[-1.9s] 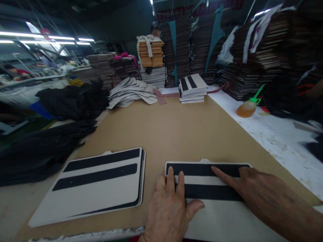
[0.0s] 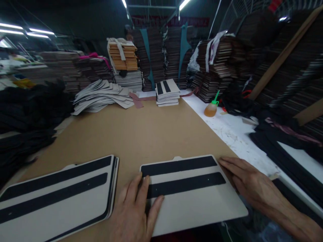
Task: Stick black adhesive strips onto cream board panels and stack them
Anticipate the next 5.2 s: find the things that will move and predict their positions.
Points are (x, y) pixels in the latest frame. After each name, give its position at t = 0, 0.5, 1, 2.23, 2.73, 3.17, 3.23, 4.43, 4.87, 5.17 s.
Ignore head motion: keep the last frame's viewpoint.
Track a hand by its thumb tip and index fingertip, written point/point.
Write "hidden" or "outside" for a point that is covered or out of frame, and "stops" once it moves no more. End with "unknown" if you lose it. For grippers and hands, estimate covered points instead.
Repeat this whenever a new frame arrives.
cream panel with two black strips and a black back: (189, 191) (197, 197) (208, 222) (167, 95) (129, 101) (142, 105) (147, 104) (168, 91) (168, 94) (169, 95)
left hand: (158, 198)/(147, 177) (149, 212)/(137, 186) (132, 225)/(138, 217) (122, 85)/(127, 97) (110, 85)/(125, 92) (122, 88)/(132, 92) (128, 88)/(138, 92) (158, 84)/(155, 83) (157, 89)/(154, 88) (157, 90)/(152, 90)
right hand: (233, 171)/(219, 162) (229, 179)/(230, 162) outside/(241, 174) (170, 61)/(171, 70) (97, 74)/(95, 84) (154, 71)/(157, 84) (153, 72)/(153, 83) (170, 77)/(172, 76) (170, 80)/(172, 80) (171, 81)/(172, 80)

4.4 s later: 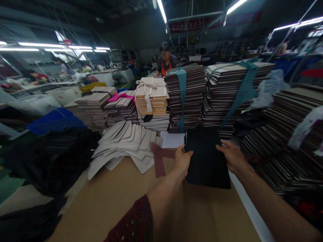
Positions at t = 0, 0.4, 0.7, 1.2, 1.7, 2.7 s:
left hand: (193, 153)/(189, 146) (190, 155)/(185, 149) (190, 155)/(182, 149) (194, 155)/(185, 148) (192, 154)/(185, 147) unknown
right hand: (215, 146)/(217, 141) (213, 147)/(215, 142) (214, 147)/(216, 143) (214, 146)/(217, 140) (214, 145)/(217, 139) (212, 149)/(211, 145)

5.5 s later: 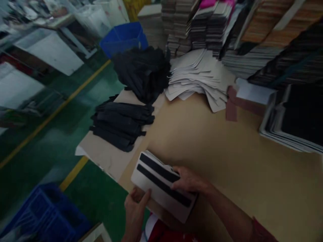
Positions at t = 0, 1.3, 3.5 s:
small stack of cream panels with black strips: (163, 186) (195, 190) (284, 182)
left hand: (146, 189)/(135, 187) (174, 197)/(181, 186) unknown
right hand: (171, 189)/(166, 176) (232, 195)/(217, 183) outside

